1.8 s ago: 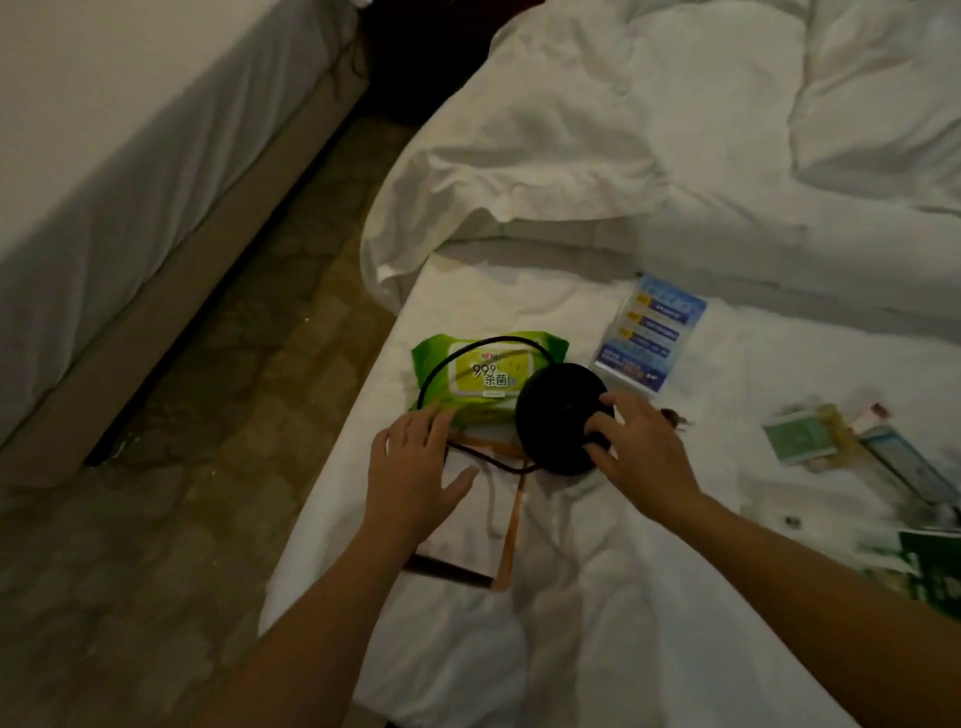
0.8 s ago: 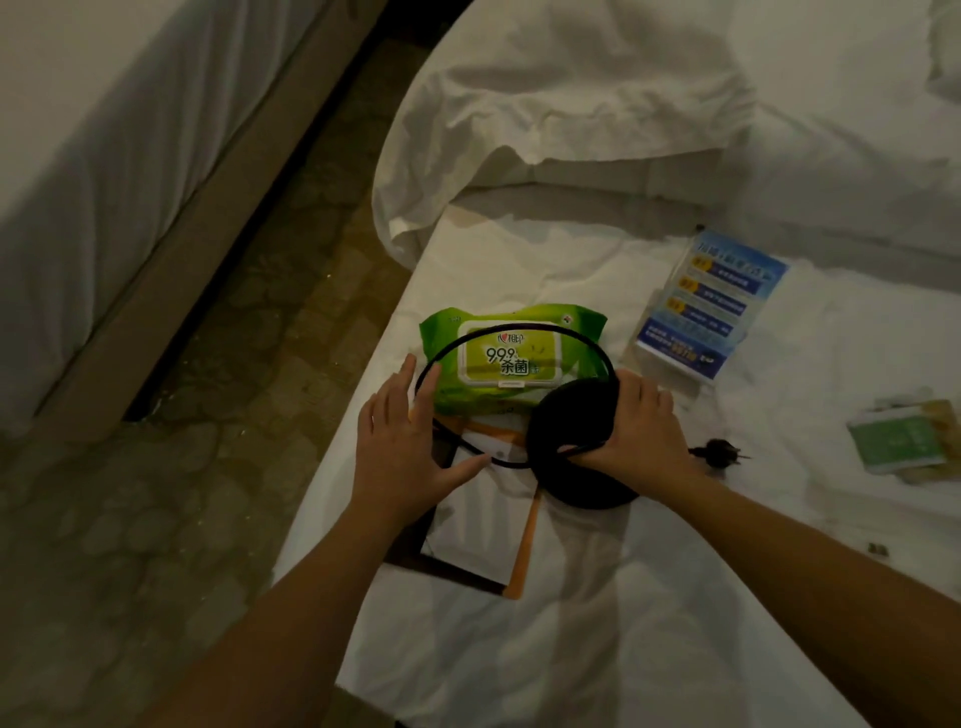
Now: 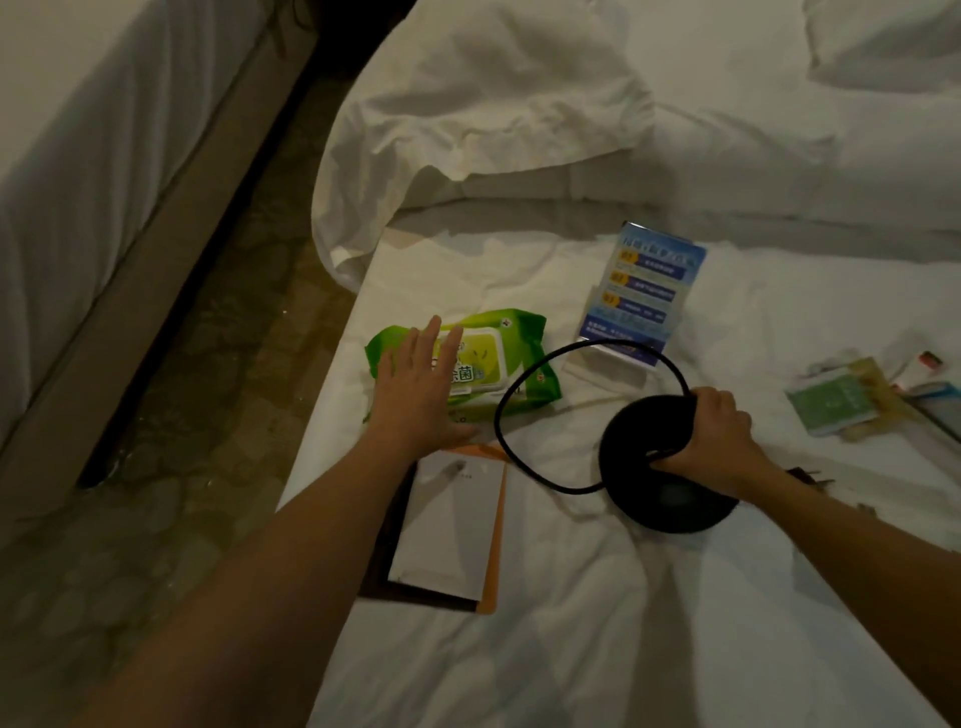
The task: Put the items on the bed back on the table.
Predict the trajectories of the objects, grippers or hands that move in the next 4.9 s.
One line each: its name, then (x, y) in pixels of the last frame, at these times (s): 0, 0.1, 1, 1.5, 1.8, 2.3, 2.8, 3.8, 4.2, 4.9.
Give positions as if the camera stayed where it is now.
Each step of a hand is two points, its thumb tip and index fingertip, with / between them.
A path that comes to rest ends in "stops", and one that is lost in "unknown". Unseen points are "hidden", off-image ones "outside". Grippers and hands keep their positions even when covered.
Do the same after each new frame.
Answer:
black round kettle base with cord: (668, 464) (662, 473) (652, 472) (650, 473) (657, 473) (793, 540) hidden hidden hidden hidden
green wet wipes pack: (459, 365) (459, 365) (465, 361) (464, 361) (437, 356) (379, 307) (855, 697) hidden hidden hidden
left hand: (482, 424)/(455, 320) (485, 418)/(461, 317) (474, 409)/(460, 319) (470, 400)/(454, 326) (443, 396)/(419, 321) (404, 374)/(324, 252) outside/(914, 362) unknown
right hand: (642, 466)/(685, 403) (637, 474)/(677, 410) (625, 497)/(664, 396) (636, 490)/(660, 411) (640, 496)/(665, 402) (744, 564)/(812, 414) unknown

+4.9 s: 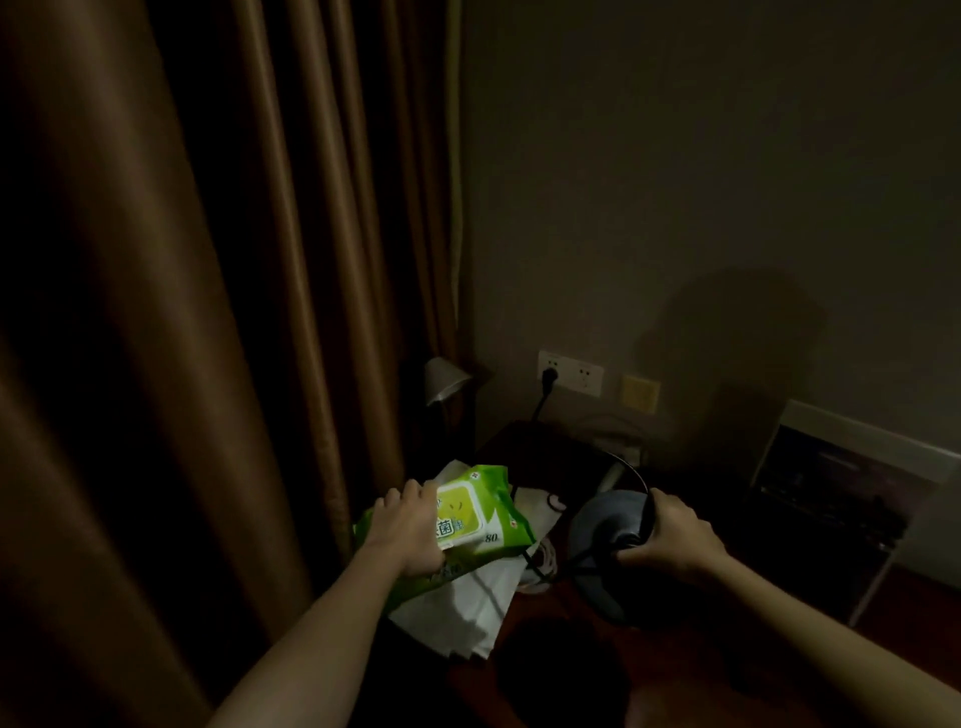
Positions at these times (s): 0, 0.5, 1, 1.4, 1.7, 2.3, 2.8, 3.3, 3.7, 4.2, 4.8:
black round kettle base with cord: (626, 552) (573, 446) (541, 437) (533, 451) (536, 451) hidden hidden hidden hidden hidden hidden
green wet wipes pack: (447, 525) (463, 440) (470, 440) (466, 451) (465, 447) (533, 437) (645, 500) (791, 649) (847, 711) stops
left hand: (445, 549)/(435, 483) (463, 444)/(456, 408) (468, 439)/(464, 409) (462, 449)/(460, 421) (465, 446)/(460, 418) (520, 441)/(526, 406) (637, 509)/(646, 461) (801, 670)/(799, 600) outside/(856, 665) (883, 717)/(854, 603) (765, 559)/(732, 487)
right hand: (608, 551)/(647, 487) (569, 453)/(604, 413) (536, 442)/(572, 413) (529, 452)/(565, 433) (527, 454)/(562, 435) (594, 479)/(635, 446) (735, 588)/(812, 538) outside outside outside (884, 567)/(894, 547)

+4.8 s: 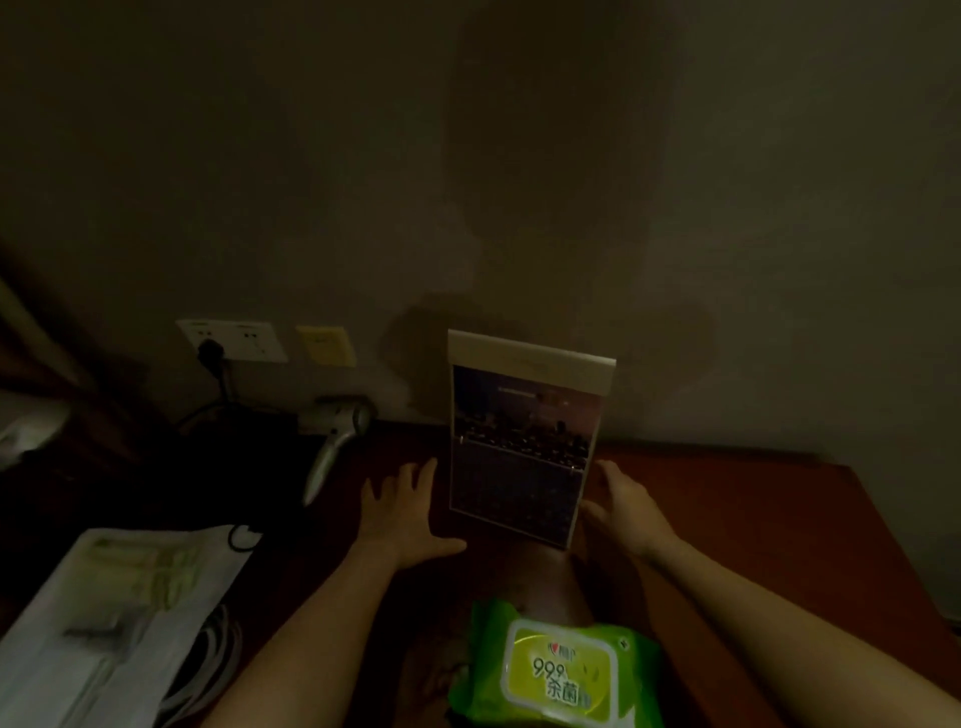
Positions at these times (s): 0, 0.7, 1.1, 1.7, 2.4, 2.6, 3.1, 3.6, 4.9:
desk calendar with city picture: (524, 441) (492, 420) (484, 422) (484, 422) (484, 422) hidden hidden hidden hidden
left hand: (466, 540)/(431, 453) (421, 516)/(385, 437) (444, 517)/(412, 431) (573, 661)/(527, 513) unknown
right hand: (577, 499)/(588, 463) (548, 441)/(547, 425) (570, 481)/(586, 434) (761, 656)/(776, 560) unknown

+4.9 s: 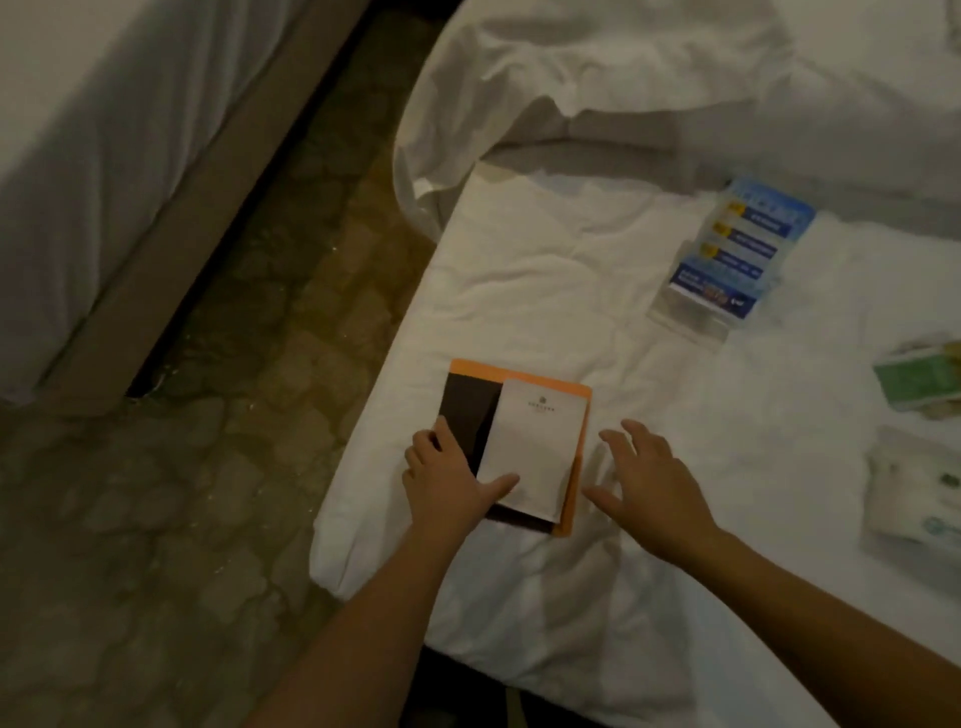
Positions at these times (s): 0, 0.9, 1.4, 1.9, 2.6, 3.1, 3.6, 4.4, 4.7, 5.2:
orange and black folder with white notepad: (510, 446) (523, 394) (576, 296) (590, 297) (589, 296) (609, 241) (614, 251) (617, 259) (611, 309) (657, 339)
blue acrylic sign stand: (739, 255) (739, 255) (739, 255) (741, 252) (737, 275) (773, 219) (741, 233) (774, 247) (773, 310) (887, 386)
pale acrylic sign stand: hidden hidden hidden (771, 177) (771, 177) (735, 204) (736, 257) hidden hidden hidden
black pen: hidden hidden hidden (565, 268) (565, 270) (591, 209) (594, 222) (595, 228) (589, 277) (637, 292)
left hand: (516, 467)/(433, 413) (525, 410)/(471, 364) (579, 307)/(521, 276) (590, 306)/(533, 278) (590, 304)/(533, 277) (604, 250)/(554, 215) (610, 257)/(560, 225) (618, 263)/(560, 233) (614, 312)/(558, 275) (661, 351)/(596, 279)
right hand: (578, 478)/(600, 420) (631, 436)/(674, 387) (727, 327)/(781, 295) (710, 314)/(752, 275) (742, 288)/(759, 297) (791, 235)/(787, 231) (758, 235)/(769, 247) (776, 265)/(813, 238) (778, 327)/(820, 292) (894, 425)/outside

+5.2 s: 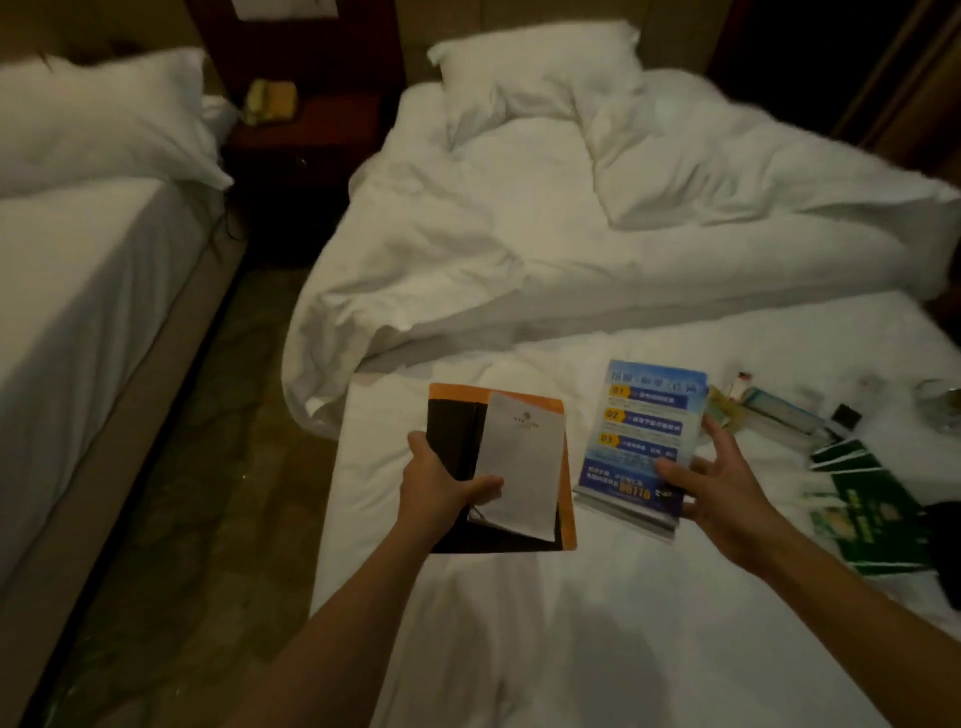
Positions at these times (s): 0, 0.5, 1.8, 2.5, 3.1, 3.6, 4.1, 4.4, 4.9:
orange and black folder with white notepad: (500, 468) (621, 439) hidden hidden hidden hidden hidden hidden hidden
blue acrylic sign stand: (643, 443) outside hidden hidden hidden hidden hidden hidden hidden
black pen: (475, 443) (584, 376) hidden hidden hidden hidden hidden hidden hidden
left hand: (505, 476)/(447, 444) (649, 474)/(527, 377) unknown
right hand: (650, 468)/(676, 414) outside unknown

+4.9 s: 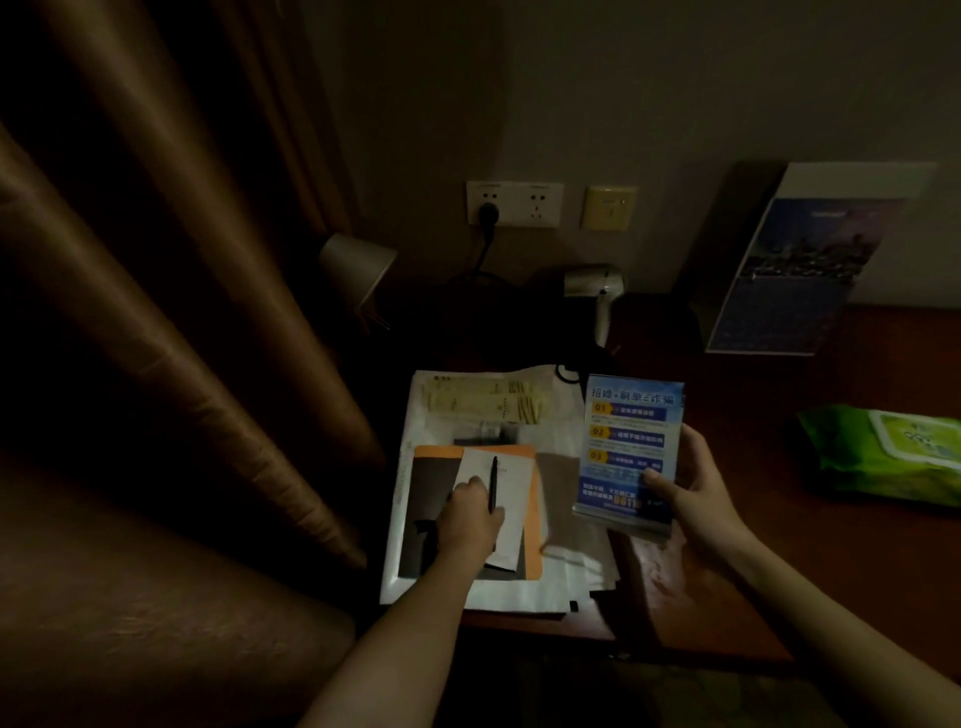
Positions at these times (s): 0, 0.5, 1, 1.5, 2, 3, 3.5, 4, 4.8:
blue acrylic sign stand: (629, 453) (684, 456) (822, 413) outside outside (921, 357) outside outside (948, 353)
pale acrylic sign stand: hidden hidden hidden hidden hidden (925, 316) (924, 322) (924, 322) (908, 306)
black pen: (493, 486) (481, 487) (469, 489) (469, 489) hidden hidden hidden hidden hidden
left hand: (499, 500)/(482, 497) (528, 480)/(507, 456) (656, 430)/(629, 397) (781, 387)/(772, 342) (873, 371)/(850, 337) (835, 382)/(808, 348) (854, 381)/(826, 340) (879, 345)/(846, 303) (856, 311)/(861, 299)
right hand: (645, 473)/(661, 423) (704, 473)/(719, 422) (844, 437)/(854, 384) outside outside (941, 355)/(942, 324) outside outside outside

